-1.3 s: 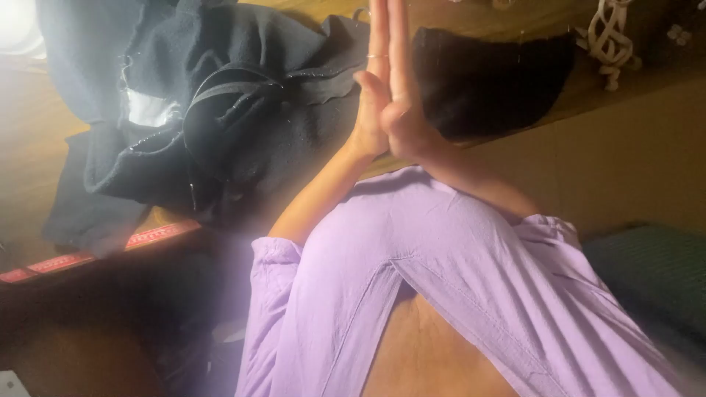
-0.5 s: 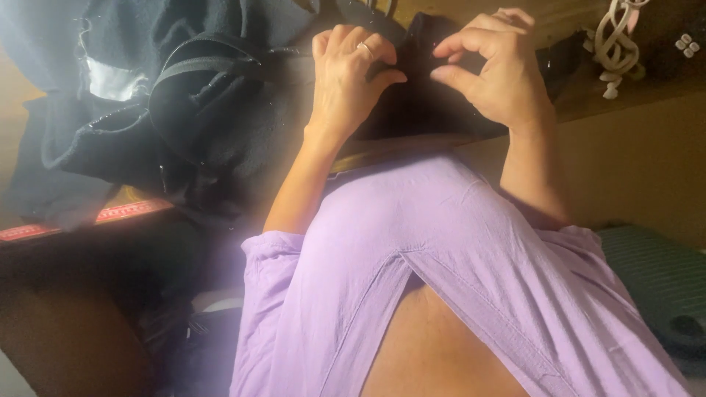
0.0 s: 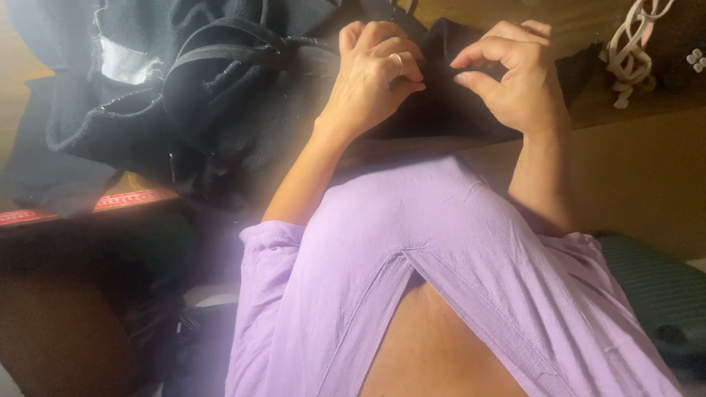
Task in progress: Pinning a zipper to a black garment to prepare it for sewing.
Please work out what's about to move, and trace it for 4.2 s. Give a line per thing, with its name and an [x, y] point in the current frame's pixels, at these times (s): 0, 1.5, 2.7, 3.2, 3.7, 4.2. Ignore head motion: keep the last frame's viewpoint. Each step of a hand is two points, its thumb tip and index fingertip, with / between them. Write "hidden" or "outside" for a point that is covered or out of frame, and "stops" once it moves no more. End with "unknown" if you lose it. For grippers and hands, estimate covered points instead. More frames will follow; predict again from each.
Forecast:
left hand: [424, 83]/[415, 80] [416, 61]/[415, 61] [447, 74]/[452, 41] [444, 58]/[439, 52] [434, 81]/[437, 65] [438, 72]/[440, 64]
right hand: [453, 75]/[459, 68] [450, 67]/[461, 66] [460, 61]/[459, 55] unknown

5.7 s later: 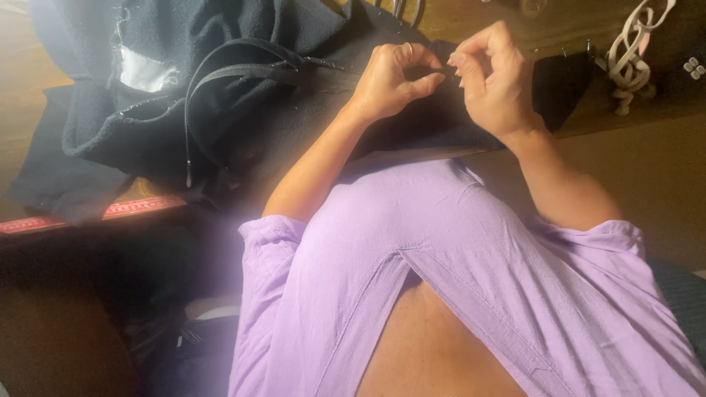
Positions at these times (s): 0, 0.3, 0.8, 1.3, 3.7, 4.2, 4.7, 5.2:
black fleece garment: [287, 99] [285, 100] [291, 98] [291, 97] [284, 104] [277, 104] [272, 106] [266, 105]
long black zipper: [340, 81] [337, 79] [345, 81] [345, 80] [332, 76] [324, 72] [303, 67] [293, 65]
white-headed sewing pin: [450, 65] [447, 46] [447, 63] hidden [450, 78] [450, 78] [450, 78] hidden
left hand: [442, 77]/[438, 69] [443, 78]/[435, 71] [436, 84]/[420, 53] [441, 83]/[422, 60] [407, 87]/[409, 91] [413, 88]/[413, 63] [401, 95]/[375, 77] [393, 90]/[373, 86]
right hand: [460, 50]/[466, 53] [450, 42]/[457, 43] [446, 52]/[455, 49] [448, 56]/[456, 56] unknown

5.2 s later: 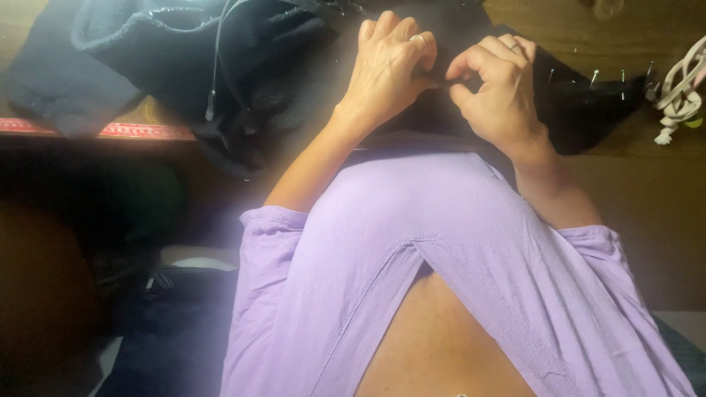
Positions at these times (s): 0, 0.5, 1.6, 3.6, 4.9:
black fleece garment: [303, 61] [309, 62] [321, 96] [348, 72] [309, 65]
long black zipper: [342, 24] [349, 32] [445, 92] [430, 76] [355, 44]
left hand: [438, 76]/[421, 66] [439, 94]/[424, 78] [428, 63]/[404, 72] unknown
right hand: [459, 81]/[453, 77] [466, 82]/[448, 79] [428, 61]/[435, 46] [472, 63]/[463, 51] [482, 71]/[478, 53]

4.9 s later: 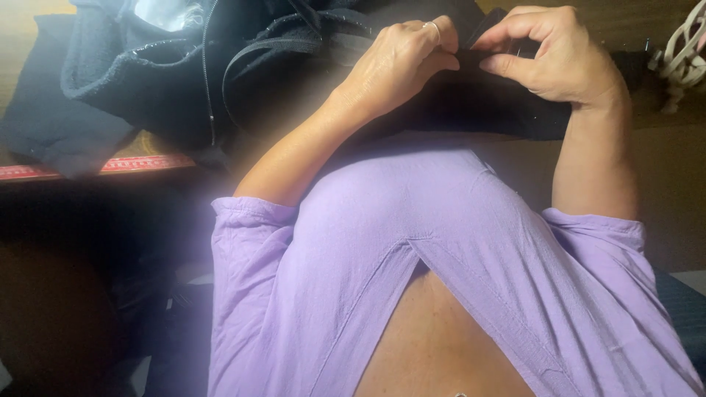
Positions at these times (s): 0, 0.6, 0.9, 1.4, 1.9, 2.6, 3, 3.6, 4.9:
black fleece garment: [303, 77] [308, 77] [307, 76] [306, 72] [305, 71] [304, 74] [305, 73] [303, 75] [347, 82]
long black zipper: [347, 51] [349, 53] [348, 55] [345, 48] [346, 48] [348, 47] [350, 49] [347, 50] [408, 64]
left hand: [454, 61]/[446, 48] [456, 58]/[454, 52] [454, 60]/[453, 55] [453, 55]/[451, 52] [451, 54]/[453, 55] [451, 50]/[454, 51] [453, 49]/[452, 51] [454, 70]/[452, 55] [366, 34]/[363, 32]
right hand: [481, 64]/[475, 45] [492, 28]/[494, 22] unknown

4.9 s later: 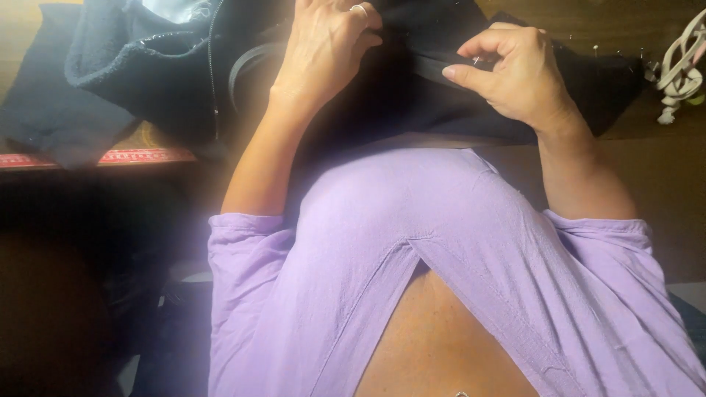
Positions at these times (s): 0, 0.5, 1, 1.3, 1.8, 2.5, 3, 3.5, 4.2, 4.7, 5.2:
black fleece garment: [353, 83] [294, 70] [293, 69] [293, 72] [306, 75] [299, 73] stops
long black zipper: [414, 66] [420, 62] [418, 60] [330, 54] [335, 55] [328, 56] stops
left hand: [373, 35]/[370, 33] [403, 52]/[403, 41] [416, 44]/[409, 47] [424, 64]/[433, 33] [438, 64]/[434, 59] [435, 56]/[430, 55] [428, 59]/[431, 57] [428, 58]/[432, 54] [427, 57]/[430, 49] [427, 55]/[428, 51] [436, 67]/[428, 53]
right hand: [447, 70]/[459, 55] [453, 64]/[461, 52] [453, 65]/[462, 53] [453, 65]/[460, 59] [476, 38]/[480, 35] outside [446, 35]/[465, 34] [451, 33]/[464, 37] [453, 35]/[461, 38] [448, 46]/[452, 47] [446, 26]/[461, 32]

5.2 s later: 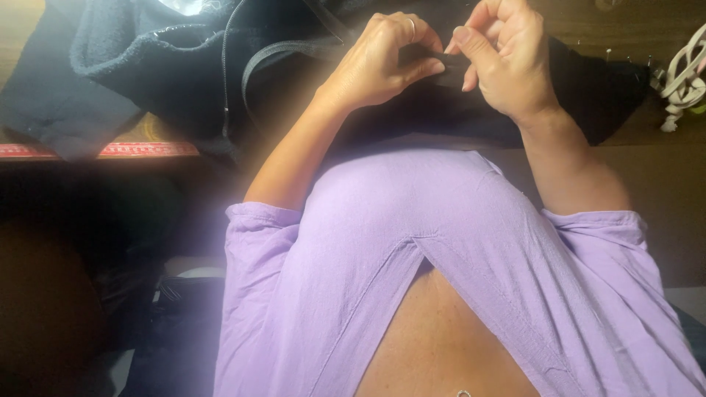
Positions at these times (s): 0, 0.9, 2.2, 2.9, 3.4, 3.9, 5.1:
black fleece garment: [303, 72] [301, 73] [361, 54] [351, 72] [322, 82] [348, 101] [324, 57]
long black zipper: [333, 51] [337, 53] [400, 78] [397, 89] [372, 88] [385, 118] [371, 79]
silver sewing pin: [452, 44] [449, 58] hidden hidden hidden hidden hidden
left hand: [444, 68]/[436, 54] [440, 72]/[444, 60] [378, 76]/[364, 57] [352, 112]/[320, 90] [317, 96]/[286, 90] [353, 90]/[333, 86] [302, 61]/[298, 36]
right hand: [455, 27]/[469, 34] [446, 43]/[460, 33] [440, 77]/[448, 69] [473, 70]/[474, 61] [461, 68]/[463, 60] [459, 69]/[462, 66] [457, 58]/[459, 51]

